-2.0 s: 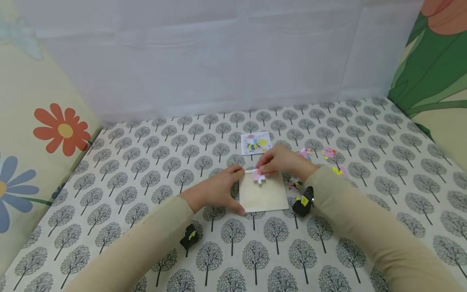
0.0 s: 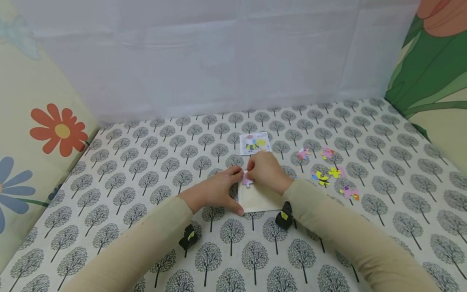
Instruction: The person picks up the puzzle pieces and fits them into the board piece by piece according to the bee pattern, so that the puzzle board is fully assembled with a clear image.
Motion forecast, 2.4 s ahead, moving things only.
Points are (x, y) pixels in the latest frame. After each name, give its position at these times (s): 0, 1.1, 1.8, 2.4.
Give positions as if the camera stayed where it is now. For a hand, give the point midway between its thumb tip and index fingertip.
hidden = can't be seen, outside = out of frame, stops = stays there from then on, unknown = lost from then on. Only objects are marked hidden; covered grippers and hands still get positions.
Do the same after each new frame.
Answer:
right hand: (232, 175) (232, 179) (232, 179) (251, 158)

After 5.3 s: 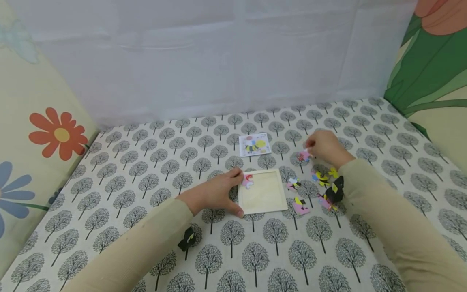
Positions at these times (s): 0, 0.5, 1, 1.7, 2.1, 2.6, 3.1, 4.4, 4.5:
pink and pale blue puzzle piece: (306, 155) (306, 155) (295, 161) (276, 170) (266, 173) (260, 176) stops
right hand: (292, 150) (293, 149) (283, 156) (265, 166) (256, 169) (248, 172) (246, 173) (245, 177) (245, 177)

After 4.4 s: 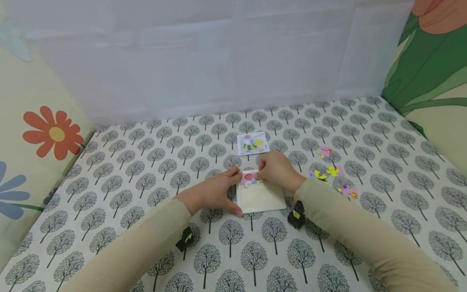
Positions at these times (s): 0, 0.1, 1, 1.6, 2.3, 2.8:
right hand: (243, 176) (243, 176) (239, 176) (239, 175) (240, 173) (249, 165)

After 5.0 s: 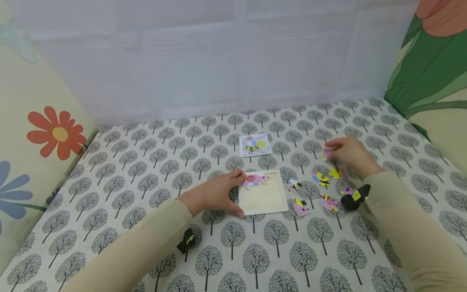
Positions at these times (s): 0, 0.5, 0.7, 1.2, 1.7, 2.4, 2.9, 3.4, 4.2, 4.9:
pink puzzle piece with yellow tab: (328, 153) (328, 152) (327, 153) (327, 151) (328, 151) (325, 153) (320, 154) (313, 157) (298, 163) (288, 170)
right hand: (310, 149) (310, 152) (310, 153) (310, 152) (310, 151) (311, 148) (306, 149) (298, 153) (284, 158) (274, 165)

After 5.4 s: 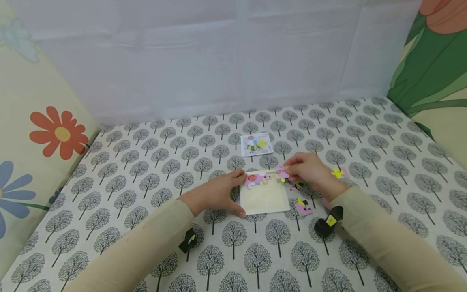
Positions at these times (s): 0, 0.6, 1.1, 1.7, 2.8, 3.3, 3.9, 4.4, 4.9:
pink puzzle piece with yellow tab: (283, 174) (277, 176) (274, 176) stops
right hand: (269, 168) (264, 169) (261, 169) (258, 170) stops

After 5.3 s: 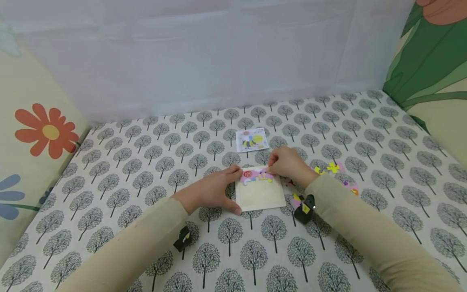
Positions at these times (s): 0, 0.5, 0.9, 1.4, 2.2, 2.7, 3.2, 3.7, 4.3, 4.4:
right hand: (253, 169) (255, 164) (262, 163) (271, 172) (274, 178) (275, 180) (276, 179) (276, 178) (279, 174) (279, 174)

